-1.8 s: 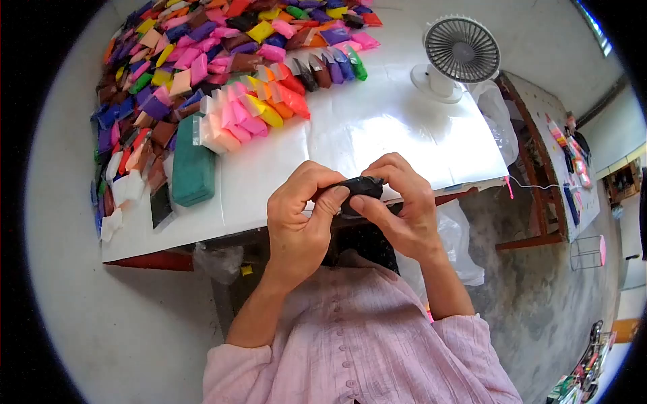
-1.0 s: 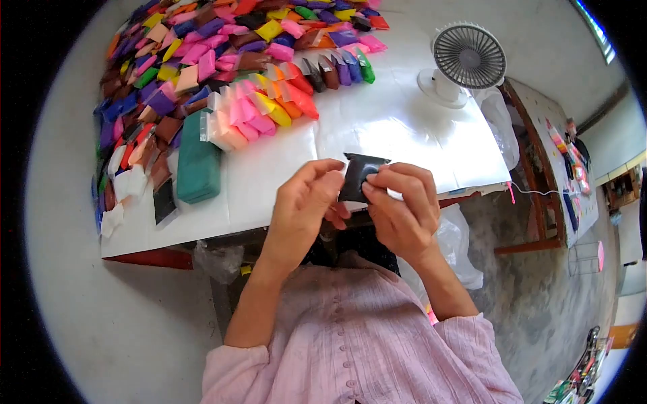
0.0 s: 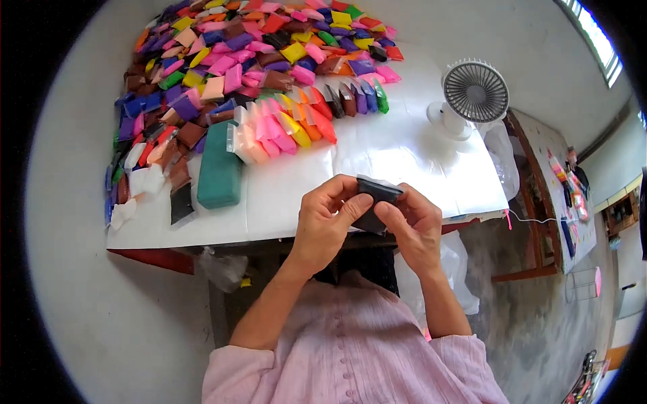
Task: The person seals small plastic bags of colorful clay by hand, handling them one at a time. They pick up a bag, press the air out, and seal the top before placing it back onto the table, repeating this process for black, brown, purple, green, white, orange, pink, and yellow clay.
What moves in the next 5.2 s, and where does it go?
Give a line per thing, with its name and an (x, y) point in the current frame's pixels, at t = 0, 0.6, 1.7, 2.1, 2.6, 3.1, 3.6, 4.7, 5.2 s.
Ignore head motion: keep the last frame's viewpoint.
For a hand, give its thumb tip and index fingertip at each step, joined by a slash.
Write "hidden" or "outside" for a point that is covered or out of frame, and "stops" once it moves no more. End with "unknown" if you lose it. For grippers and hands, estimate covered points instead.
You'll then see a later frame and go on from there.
black clay bag: (374, 202) (369, 202) (368, 200) (376, 199) (377, 158) (352, 122) (337, 126) stops
left hand: (369, 196)/(371, 192) (352, 206)/(348, 195) (349, 219)/(348, 215) (348, 216)/(354, 210) (336, 177)/(327, 160) (321, 173)/(319, 176) (326, 176)/(323, 178) (319, 180)/(325, 181) (201, 122)/(209, 123)
right hand: (376, 207)/(384, 209) (371, 199)/(384, 173) (381, 223)/(389, 224) (382, 231)/(391, 226) (374, 171)/(382, 185) (351, 136)/(368, 137) (338, 139)/(345, 122) (344, 182)/(353, 179) (345, 183)/(355, 183)

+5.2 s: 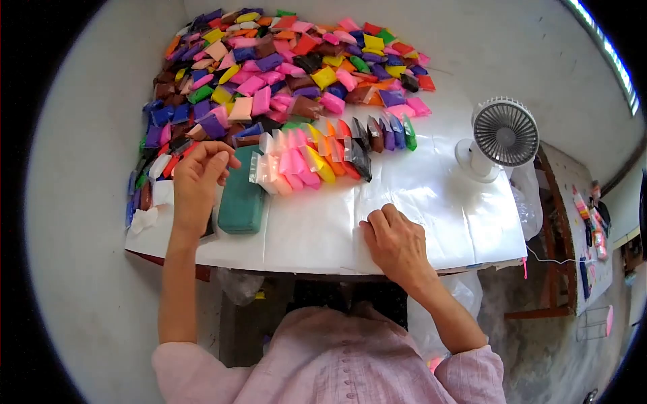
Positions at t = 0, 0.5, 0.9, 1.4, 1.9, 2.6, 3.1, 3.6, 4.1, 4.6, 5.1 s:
brown clay bag: (216, 154) (216, 154) (216, 154) (214, 155) (227, 164) (385, 238) (376, 231) (379, 231) (381, 230) (379, 225) (376, 236)
left hand: (224, 153)/(232, 153) (169, 112)/(174, 103) (202, 136)/(205, 124) (211, 168)/(213, 143) (221, 164)/(233, 158) (380, 248)/(385, 236) (372, 236)/(377, 228) (367, 230)/(375, 228) (375, 224)/(377, 241) (367, 220)/(370, 237) (367, 224)/(373, 237)
right hand: (364, 226)/(374, 226) (365, 225)/(376, 227) (363, 224)/(374, 225) (364, 222)/(375, 225) (369, 218)/(374, 217) (389, 233)/(390, 231) (389, 219)/(390, 226) (381, 234)/(385, 242) (382, 232)/(381, 246) (374, 239)/(374, 254) (379, 226)/(372, 238)

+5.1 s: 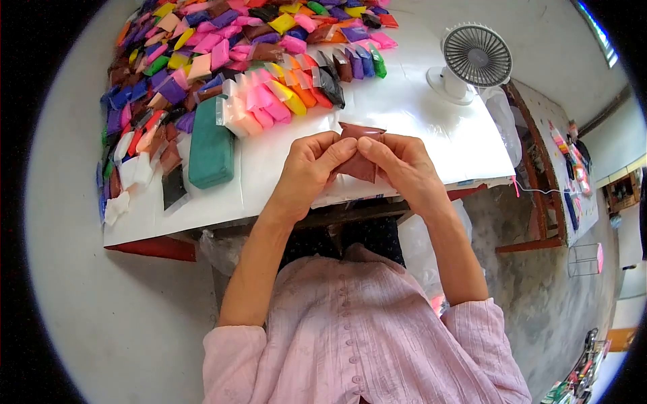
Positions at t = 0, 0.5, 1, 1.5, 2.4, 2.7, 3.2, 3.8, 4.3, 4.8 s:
brown clay bag: (360, 151) (364, 144) (360, 146) (362, 155) (373, 129) (367, 86) (345, 86) stops
left hand: (349, 139)/(357, 154) (349, 161)/(340, 160) (350, 158)/(341, 161) (352, 168)/(345, 169) (338, 144)/(334, 132) (326, 138)/(322, 139) (327, 140)/(322, 142) (330, 146)/(327, 145) (321, 142)/(321, 137) (154, 94)/(152, 82)
right hand: (362, 140)/(356, 158) (371, 126)/(368, 157) (379, 158)/(397, 164) (375, 171)/(392, 171) (377, 129)/(368, 128) (362, 89)/(373, 88) (347, 99)/(355, 89) (348, 95)/(354, 84) (347, 133)/(360, 135) (347, 153)/(355, 151)

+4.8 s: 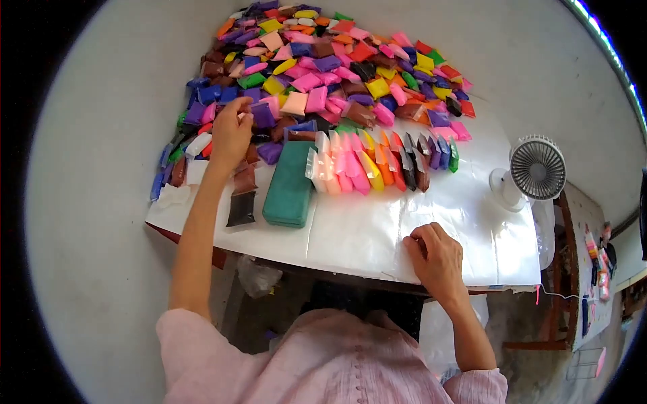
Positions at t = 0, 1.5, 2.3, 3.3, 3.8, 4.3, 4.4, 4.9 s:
purple clay bag: (262, 115) (426, 242) (422, 258) (435, 248) (427, 247) (425, 245) (426, 244) (428, 240)
left hand: (250, 113)/(249, 100) (431, 246)/(431, 235) (426, 250)/(425, 251) (435, 259)/(430, 254) (429, 249)/(423, 253) (423, 246)/(419, 253) (423, 243)/(420, 254) (423, 239)/(420, 251)
right hand: (410, 241)/(417, 241) (444, 252)/(440, 255) (434, 253)/(438, 256) (441, 247)/(440, 251) (438, 247)/(434, 254) (436, 244)/(433, 252) (438, 241)/(434, 250) (440, 239)/(437, 253)

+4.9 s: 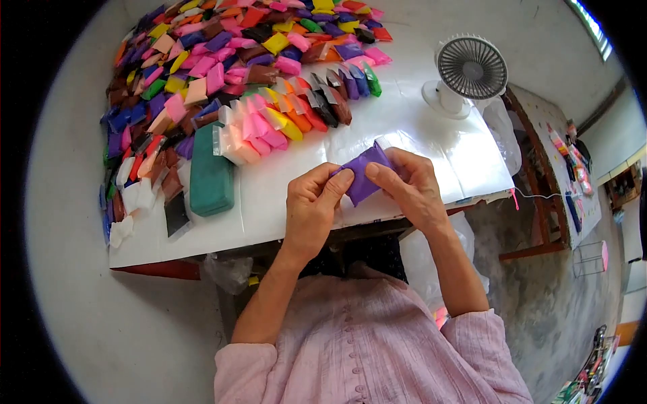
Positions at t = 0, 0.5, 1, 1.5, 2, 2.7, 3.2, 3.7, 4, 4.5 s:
purple clay bag: (364, 173) (371, 173) (367, 166) (364, 172) (371, 165) (381, 108) (354, 103) stops
left hand: (349, 172)/(354, 186) (353, 186)/(345, 179) (353, 179)/(345, 182) (360, 189)/(350, 192) (360, 191)/(357, 190) (344, 174)/(342, 170) (347, 176)/(343, 175) (350, 179)/(344, 177) (350, 180)/(346, 177) (232, 154)/(233, 149)
right hand: (370, 166)/(375, 183) (372, 151)/(372, 172) (376, 190)/(392, 189) (383, 186)/(395, 190) (392, 186)/(404, 189) (378, 123)/(398, 124) (359, 118)/(365, 101) (360, 115)/(364, 100) (359, 114)/(363, 102) (373, 158)/(379, 157)

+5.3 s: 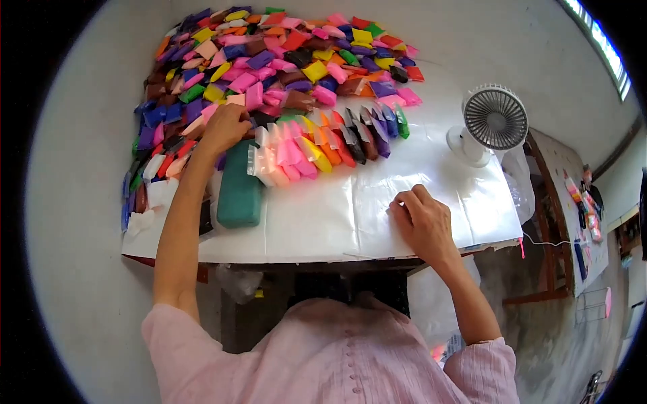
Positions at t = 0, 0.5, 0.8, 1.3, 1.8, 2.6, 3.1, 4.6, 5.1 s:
blue clay bag: (246, 124) (239, 116) (351, 208) (397, 217) (396, 227) (401, 210) (404, 208) (395, 208) (405, 195)
left hand: (245, 126)/(244, 124) (225, 102)/(229, 100) (337, 185)/(340, 179) (393, 222)/(393, 218) (390, 231)/(389, 231) (385, 212)/(387, 223) (376, 210)/(380, 219) (377, 231)/(378, 229) (373, 218)/(371, 205)
right hand: (396, 205)/(402, 205) (397, 205)/(404, 205) (413, 193)/(403, 198) (402, 208)/(403, 211) (393, 208)/(397, 211) (403, 206)/(401, 222) (407, 200)/(403, 220) (408, 236)/(418, 237) (404, 212)/(419, 217)

